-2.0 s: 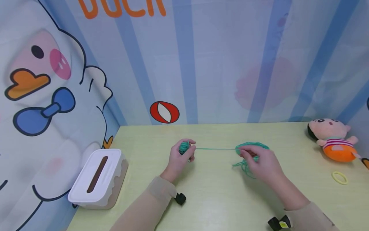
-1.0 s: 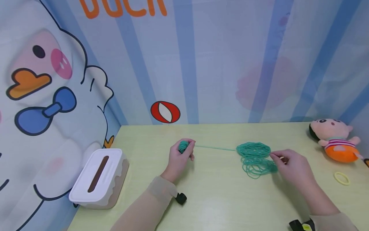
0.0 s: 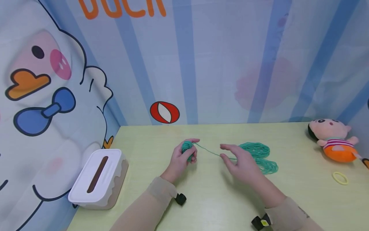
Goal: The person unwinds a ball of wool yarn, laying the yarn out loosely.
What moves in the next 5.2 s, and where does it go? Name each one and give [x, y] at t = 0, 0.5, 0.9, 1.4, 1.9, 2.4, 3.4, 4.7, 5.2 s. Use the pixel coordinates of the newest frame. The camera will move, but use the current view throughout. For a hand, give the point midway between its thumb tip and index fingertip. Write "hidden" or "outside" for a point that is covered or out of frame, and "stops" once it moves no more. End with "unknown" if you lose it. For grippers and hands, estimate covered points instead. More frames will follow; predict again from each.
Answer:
right hand: [218, 147] [201, 150] [213, 149] [233, 149] [251, 150] [259, 154] [228, 152] [232, 150] [250, 149]

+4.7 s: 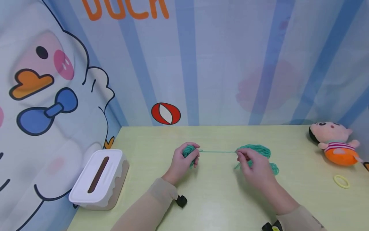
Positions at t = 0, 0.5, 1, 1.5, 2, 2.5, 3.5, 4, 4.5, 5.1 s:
right hand: [233, 151] [251, 151] [264, 154] [264, 159] [227, 149] [207, 156] [250, 148] [265, 155] [255, 151] [201, 150]

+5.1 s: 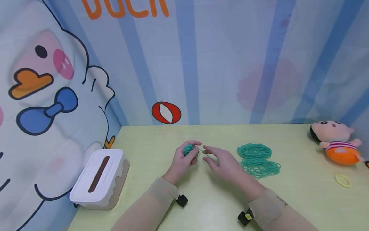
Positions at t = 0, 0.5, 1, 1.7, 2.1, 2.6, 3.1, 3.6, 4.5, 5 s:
green yarn ball: [189, 151] [187, 150] [185, 149] [185, 149] [190, 151] [189, 150] [189, 150] [189, 150] [184, 149] [181, 148]
loose green yarn loops: [257, 160] [257, 160] [257, 160] [257, 160] [257, 160] [253, 159] [250, 149] stops
left hand: [198, 144] [198, 143] [195, 141] [195, 142] [200, 145] [199, 145] [197, 143] [198, 143] [193, 140] [191, 140]
right hand: [202, 149] [213, 148] [241, 147] [262, 156] [254, 159] [246, 164] [242, 153] [203, 147] [240, 149] [259, 155]

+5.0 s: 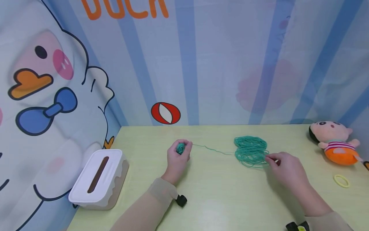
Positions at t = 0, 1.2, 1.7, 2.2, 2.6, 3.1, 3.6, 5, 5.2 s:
green yarn ball: [180, 148] [187, 151] [186, 149] [184, 149] [182, 149] [181, 149] [189, 151] [192, 151] [195, 150]
left hand: [190, 140] [196, 144] [195, 141] [194, 141] [191, 141] [189, 144] [196, 144] [199, 146] [199, 147]
right hand: [259, 155] [200, 149] [213, 148] [238, 148] [255, 149] [265, 156] [260, 160] [209, 152] [211, 152]

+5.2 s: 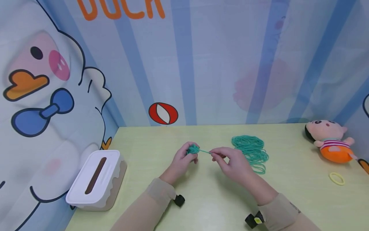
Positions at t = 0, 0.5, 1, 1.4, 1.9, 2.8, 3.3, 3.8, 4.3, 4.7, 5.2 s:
green yarn ball: [193, 150] [189, 150] [185, 152] [184, 152] [181, 150] [185, 152] [187, 152] [186, 149] [180, 149] stops
left hand: [196, 147] [197, 144] [194, 148] [193, 148] [192, 143] [195, 145] [196, 146] [194, 141] [191, 141] [192, 145] [191, 145]
right hand: [208, 152] [212, 151] [225, 149] [237, 148] [254, 152] [210, 151] [201, 154] [216, 155] [240, 152] [254, 155] [260, 161]

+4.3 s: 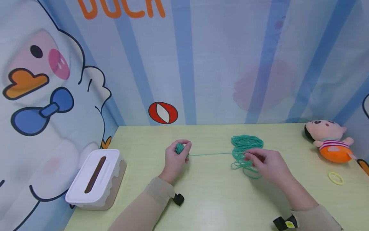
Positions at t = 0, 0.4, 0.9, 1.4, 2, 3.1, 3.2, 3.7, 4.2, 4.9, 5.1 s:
right hand: [240, 151] [253, 155] [259, 161] [228, 151] [201, 154] [230, 152] [234, 152] [252, 152] [257, 162] [198, 154] [197, 157]

